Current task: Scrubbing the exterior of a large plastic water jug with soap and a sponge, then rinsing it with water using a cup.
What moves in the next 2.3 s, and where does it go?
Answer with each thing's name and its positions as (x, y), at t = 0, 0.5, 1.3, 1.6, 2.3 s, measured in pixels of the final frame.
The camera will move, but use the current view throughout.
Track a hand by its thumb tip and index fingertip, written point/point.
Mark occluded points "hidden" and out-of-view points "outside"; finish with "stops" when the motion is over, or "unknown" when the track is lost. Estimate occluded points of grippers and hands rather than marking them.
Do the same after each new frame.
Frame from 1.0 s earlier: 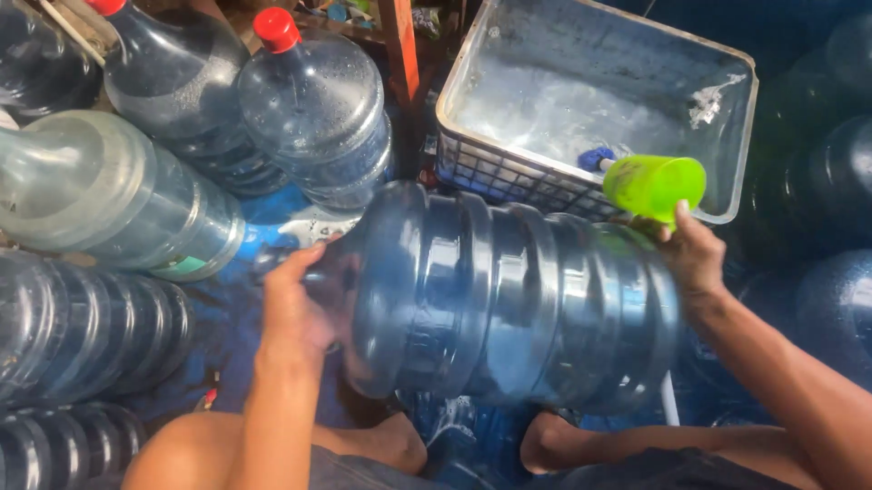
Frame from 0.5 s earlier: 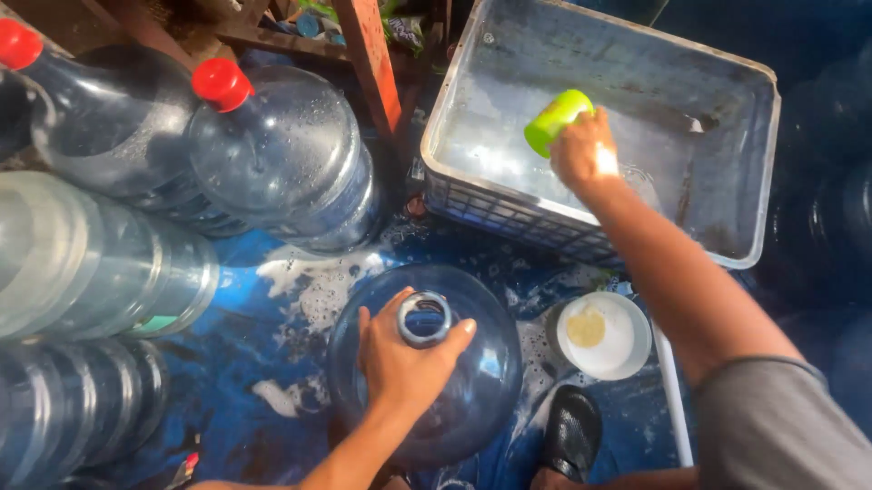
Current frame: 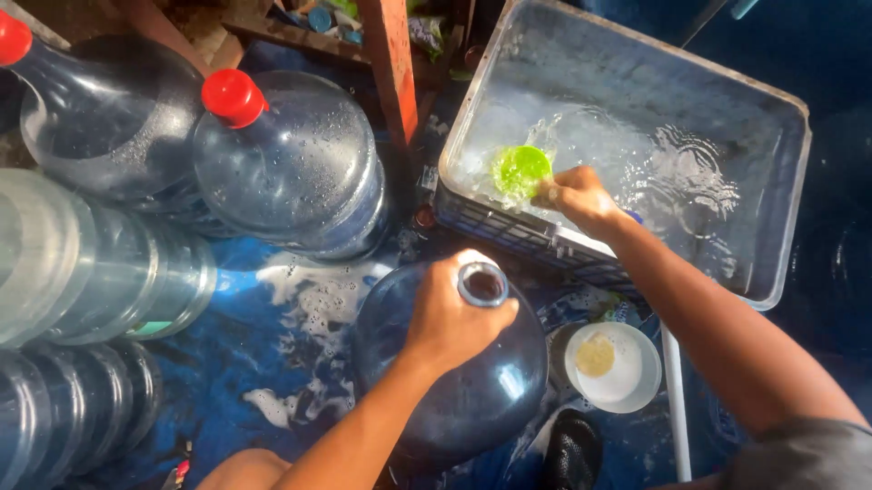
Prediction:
large blue uncapped water jug: (451, 361) (479, 357) (479, 347) (485, 348) (495, 392)
lime green plastic cup: (522, 171) (539, 172) (528, 191) (562, 167) (607, 171)
left hand: (509, 310)/(498, 293) (504, 257)/(496, 227) (539, 288)/(533, 255) (538, 266)/(528, 243) (554, 333)/(557, 325)
right hand: (541, 183)/(537, 202) (539, 225)/(566, 233) (544, 201)/(552, 208) (574, 188)/(581, 202) (661, 196)/(656, 178)

